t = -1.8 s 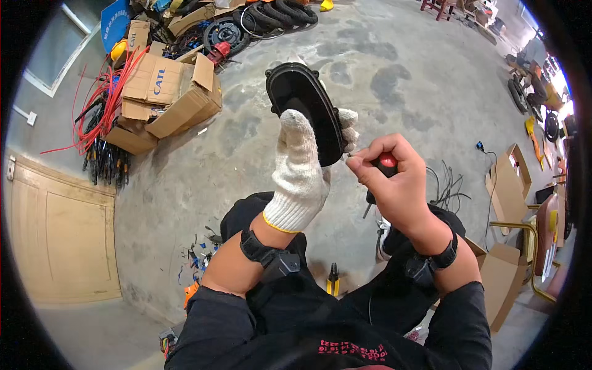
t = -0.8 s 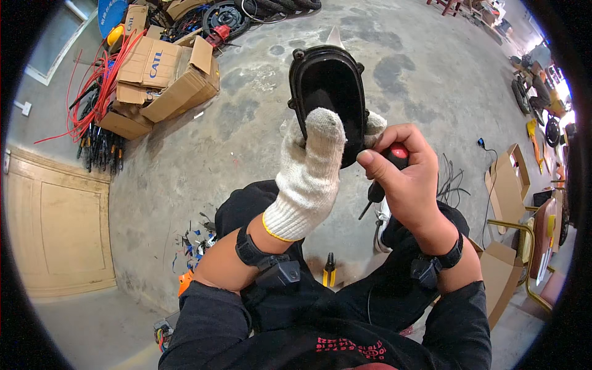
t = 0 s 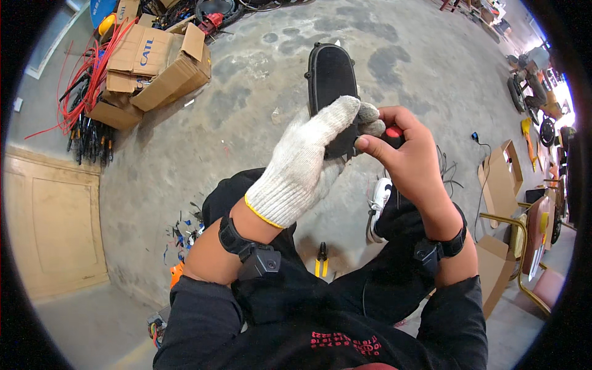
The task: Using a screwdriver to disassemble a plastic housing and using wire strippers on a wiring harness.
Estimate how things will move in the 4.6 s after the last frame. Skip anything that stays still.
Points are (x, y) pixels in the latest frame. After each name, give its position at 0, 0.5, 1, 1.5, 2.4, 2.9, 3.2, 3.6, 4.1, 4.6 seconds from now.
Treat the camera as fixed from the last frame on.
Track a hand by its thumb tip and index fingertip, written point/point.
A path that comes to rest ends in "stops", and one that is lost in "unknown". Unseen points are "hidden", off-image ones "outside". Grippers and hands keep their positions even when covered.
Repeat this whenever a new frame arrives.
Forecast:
black oval plastic housing: (333, 100) (318, 111) (309, 111) (307, 112) (308, 112) (308, 111) (309, 112) (313, 111) (318, 106) (308, 111)
black and red screwdriver: (396, 171) (420, 147) (425, 121) (424, 117) (421, 120) (422, 120) (421, 121) (422, 122) (420, 126) (409, 123)
left hand: (339, 98)/(361, 106) (324, 98)/(338, 108) (314, 95)/(321, 102) (312, 97)/(319, 104) (313, 98)/(321, 106) (314, 99)/(323, 105) (320, 100)/(330, 107) (326, 105)/(336, 111) (337, 119)/(340, 124) (314, 99)/(317, 106)
right hand: (357, 144)/(372, 120) (455, 78)/(445, 94) (473, 91)/(467, 88) (482, 97)/(477, 92) (477, 96)/(472, 94) (477, 96)/(471, 95) (477, 96)/(470, 96) (477, 95)/(470, 98) (470, 96)/(467, 95) (481, 111)/(477, 75)

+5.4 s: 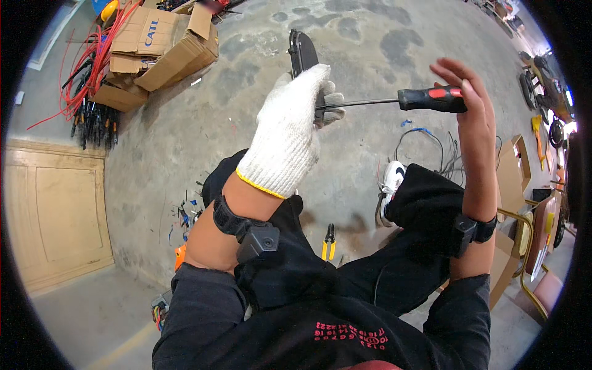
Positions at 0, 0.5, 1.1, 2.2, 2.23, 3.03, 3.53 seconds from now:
right hand: (459, 82)/(446, 61) (458, 78)/(445, 57) (447, 82)/(433, 77) (439, 82)/(426, 86) (447, 82)/(436, 76) (449, 77)/(434, 78) (441, 83)/(433, 81)

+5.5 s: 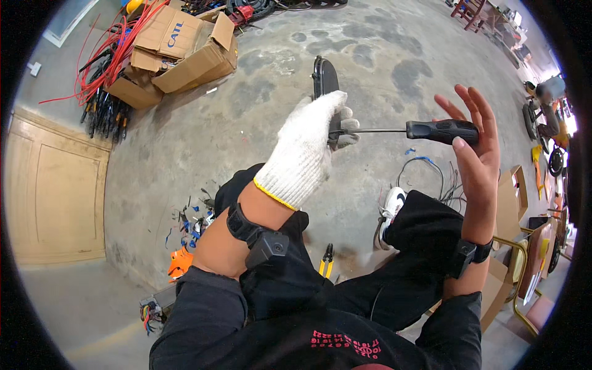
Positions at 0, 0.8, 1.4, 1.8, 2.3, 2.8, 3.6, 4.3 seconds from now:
black oval plastic housing: (327, 100) (333, 107) (324, 97) (314, 96) (325, 97) (318, 85) (321, 93) (300, 82)
black and red screwdriver: (410, 130) (408, 139) (404, 133) (390, 133) (406, 154) (392, 140) (393, 164) (380, 154)
left hand: (337, 96)/(339, 103) (344, 107)/(345, 113) (337, 100)/(340, 107) (327, 100)/(325, 105) (335, 96)/(337, 101) (332, 85)/(334, 96) (332, 94)/(334, 105) (307, 73)/(314, 88)
right hand: (468, 127)/(467, 88) (450, 126)/(444, 112) (442, 143)/(443, 114) (432, 120)/(426, 127) (427, 174)/(439, 164) (428, 135)/(420, 139) (420, 176)/(423, 167) (405, 168)/(415, 141)

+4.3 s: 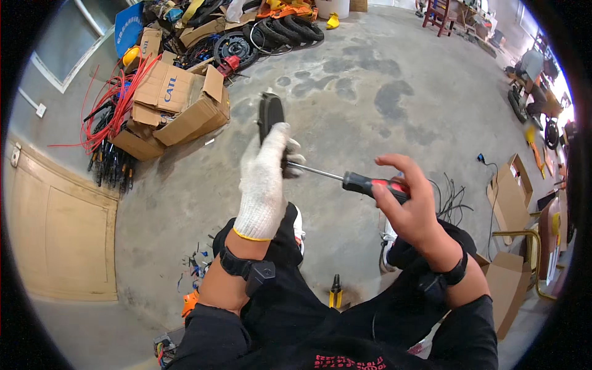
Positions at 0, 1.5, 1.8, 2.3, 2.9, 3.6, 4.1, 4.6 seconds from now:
black oval plastic housing: (273, 131) (292, 124) (304, 117) (294, 114) (294, 120) (321, 129) (321, 133) (322, 121)
black and red screwdriver: (351, 181) (409, 175) (398, 222) hidden hidden (378, 173) (376, 178) (370, 166)
left hand: (276, 123)/(286, 134) (283, 110)/(304, 115) (311, 112)/(318, 110) (295, 105)/(312, 108) (288, 113)/(303, 110) (318, 115)/(333, 115) (307, 127)/(333, 109) (328, 128)/(333, 105)
right hand: (376, 189)/(382, 162) (414, 147)/(416, 141) (380, 185)/(384, 187) (365, 200)/(371, 202) (364, 201)/(366, 201) (362, 127)/(363, 121) (351, 152)/(359, 142) (349, 137)/(359, 130)

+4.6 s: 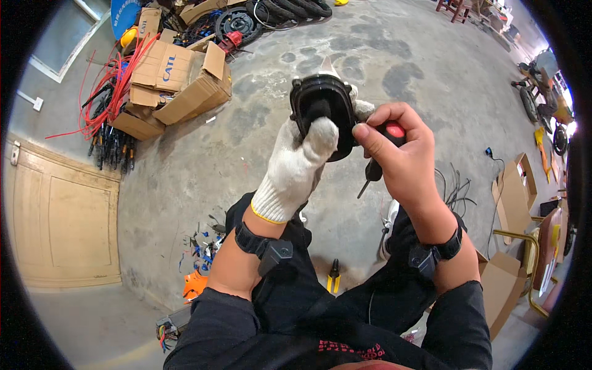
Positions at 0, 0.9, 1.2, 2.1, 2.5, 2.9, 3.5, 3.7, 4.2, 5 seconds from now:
black oval plastic housing: (325, 117) (332, 137) (328, 138) (327, 143) (322, 146) (318, 145) (318, 147) (319, 147) (310, 146) (292, 138)
black and red screwdriver: (376, 166) (386, 184) (387, 188) (390, 190) (391, 189) (415, 114) (410, 117) (410, 119) (394, 128) (375, 127)
left hand: (331, 129)/(338, 95) (344, 143)/(356, 118) (337, 130)/(353, 123) (340, 132)/(351, 128) (317, 112)/(340, 124) (308, 109)/(328, 122) (309, 112)/(331, 125) (310, 111)/(329, 126) (306, 112)/(319, 127) (298, 114)/(300, 126)
right hand: (355, 133)/(367, 125) (357, 141)/(377, 137) (351, 143)/(373, 142) (352, 144)/(369, 137) (363, 124)/(371, 133) (451, 90)/(448, 83) (445, 91)/(451, 90) (445, 92)/(453, 90) (424, 108)/(454, 97) (424, 112)/(422, 88)

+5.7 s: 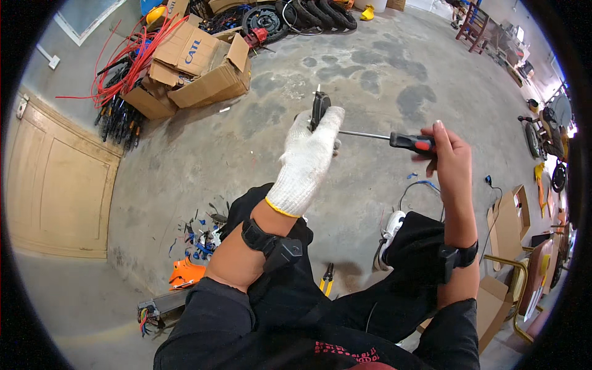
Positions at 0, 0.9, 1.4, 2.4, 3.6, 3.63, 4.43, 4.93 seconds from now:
right hand: (431, 126)/(422, 133) (434, 125)/(423, 121) (436, 123)/(424, 129) (428, 129)/(423, 130) (438, 133)/(435, 112) (436, 131)/(431, 116) (443, 132)/(435, 120) (429, 137)/(421, 137)

